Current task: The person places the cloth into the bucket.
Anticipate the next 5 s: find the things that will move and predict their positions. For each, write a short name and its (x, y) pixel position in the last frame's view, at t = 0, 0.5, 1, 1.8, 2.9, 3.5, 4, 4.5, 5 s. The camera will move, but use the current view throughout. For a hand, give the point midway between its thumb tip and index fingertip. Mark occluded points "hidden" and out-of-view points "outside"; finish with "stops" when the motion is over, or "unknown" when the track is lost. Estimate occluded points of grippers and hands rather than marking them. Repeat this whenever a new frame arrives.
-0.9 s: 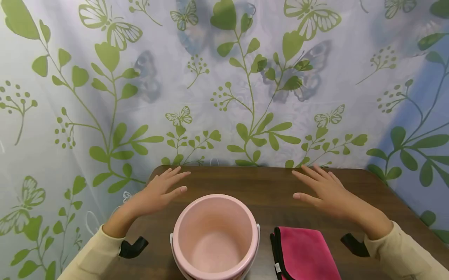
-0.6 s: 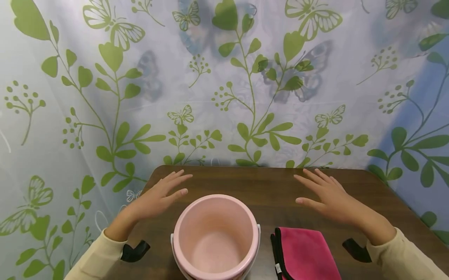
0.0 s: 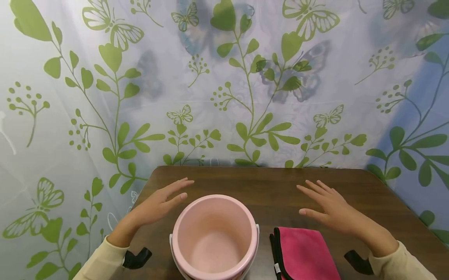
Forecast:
pink cloth with black trim: (304, 254) (304, 254) (304, 254) (304, 254) (306, 256) (303, 248) (301, 233) (296, 216) (292, 206)
left hand: (193, 189) (191, 192) (190, 198) (192, 206) (194, 210) unknown
right hand: (302, 200) (302, 207) (306, 223) (316, 256) (318, 260) (317, 251) (315, 237) (309, 220) (307, 208)

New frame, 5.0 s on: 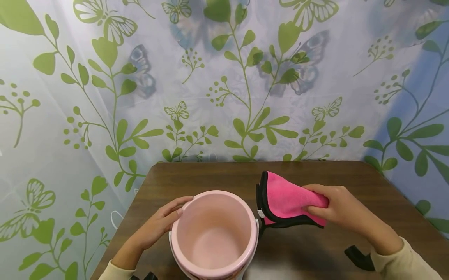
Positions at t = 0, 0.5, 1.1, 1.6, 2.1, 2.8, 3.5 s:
pink cloth with black trim: (290, 201) (283, 188) (268, 179) (238, 196) (223, 214) (214, 231) (212, 241)
right hand: (305, 203) (301, 189) (287, 179) (259, 191) (242, 202) (225, 220) (220, 228)

